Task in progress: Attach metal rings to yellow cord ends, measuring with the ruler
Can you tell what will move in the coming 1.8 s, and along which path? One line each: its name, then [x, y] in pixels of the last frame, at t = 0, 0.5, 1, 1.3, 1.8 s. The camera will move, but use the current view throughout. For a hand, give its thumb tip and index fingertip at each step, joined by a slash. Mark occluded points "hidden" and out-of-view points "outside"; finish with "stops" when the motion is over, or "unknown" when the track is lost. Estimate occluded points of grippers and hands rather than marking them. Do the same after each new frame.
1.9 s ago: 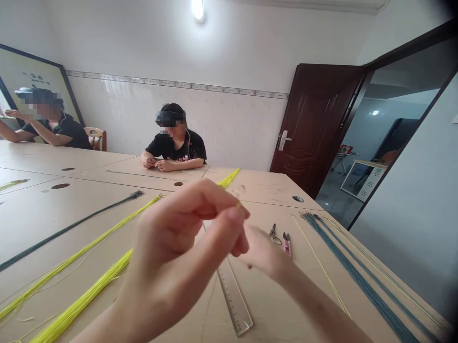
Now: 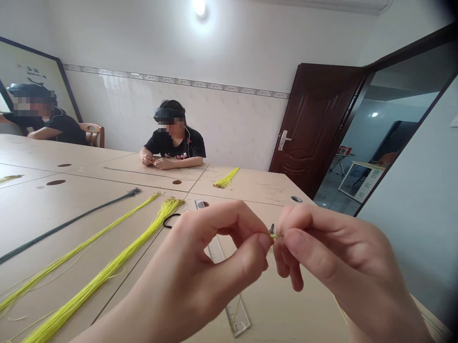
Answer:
left hand: [263, 234]/[267, 258] [258, 243]/[268, 259] stops
right hand: [279, 227]/[282, 265] [280, 227]/[291, 266] [280, 230]/[291, 270] stops

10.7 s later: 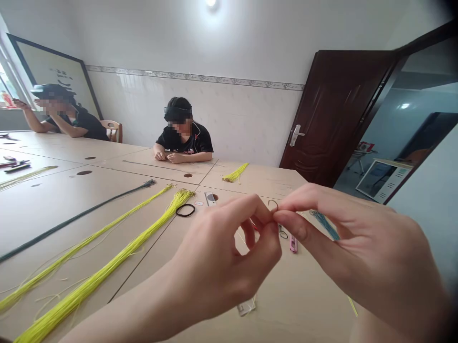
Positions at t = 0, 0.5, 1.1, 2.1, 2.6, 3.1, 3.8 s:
single yellow cord: [273, 212] [278, 215] [263, 201] [264, 203] [262, 206] [265, 212] [263, 224]
small metal ring: [274, 214] [279, 218] [263, 204] [265, 207] [264, 213] [265, 216] [264, 218]
left hand: [267, 228]/[269, 243] [278, 228]/[276, 250] [256, 211]/[258, 223] unknown
right hand: [276, 214]/[277, 225] [288, 223]/[289, 228] [272, 211]/[273, 219] [279, 212]/[262, 222] [271, 219]/[263, 230] [267, 228]/[272, 241] [275, 222]/[271, 219]

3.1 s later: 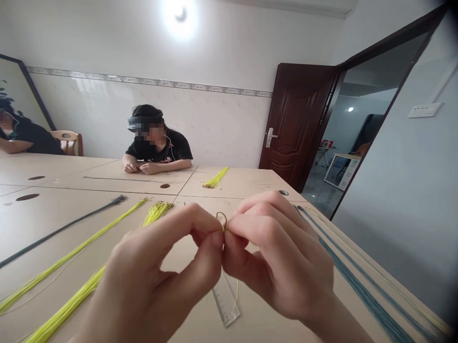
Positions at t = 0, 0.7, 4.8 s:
single yellow cord: [223, 225] [224, 237] [234, 281]
right hand: [224, 241]/[230, 254] [235, 233]/[230, 231] unknown

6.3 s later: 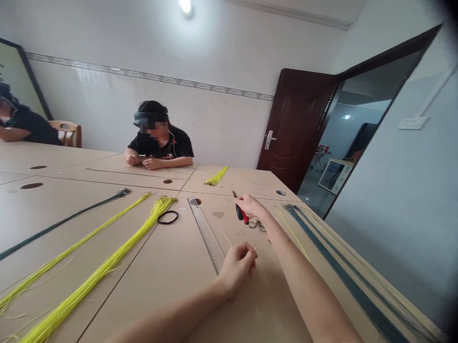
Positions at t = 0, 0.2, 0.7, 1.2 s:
single yellow cord: [240, 257] [235, 254] [228, 262] [234, 248]
red and black pliers: [241, 210] [246, 207] [253, 240] [252, 234]
left hand: [254, 254]/[255, 262] [248, 243]/[248, 252] [243, 247]/[239, 261] [245, 258]/[239, 268]
right hand: [234, 202]/[234, 206] [243, 195]/[238, 199] [250, 224]/[242, 225] [246, 222]/[238, 223]

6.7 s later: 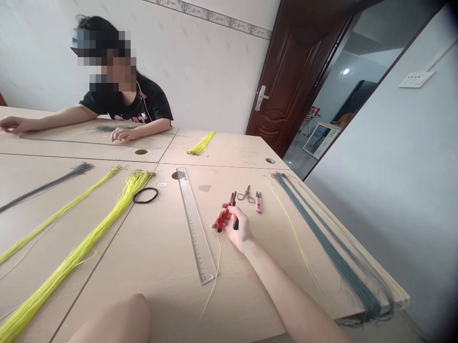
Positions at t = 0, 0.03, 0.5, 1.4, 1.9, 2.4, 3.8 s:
single yellow cord: [218, 259] [219, 259] [219, 259] [220, 282] [206, 328] [209, 333] outside
red and black pliers: [229, 212] [229, 213] [227, 214] [221, 212] [260, 288] [289, 291] [269, 303]
right hand: [229, 207]/[224, 206] [229, 207]/[224, 206] [227, 204]/[223, 206] [215, 214]/[215, 207] [251, 285]/[258, 254] [290, 286]/[274, 259] [252, 297]/[255, 288]

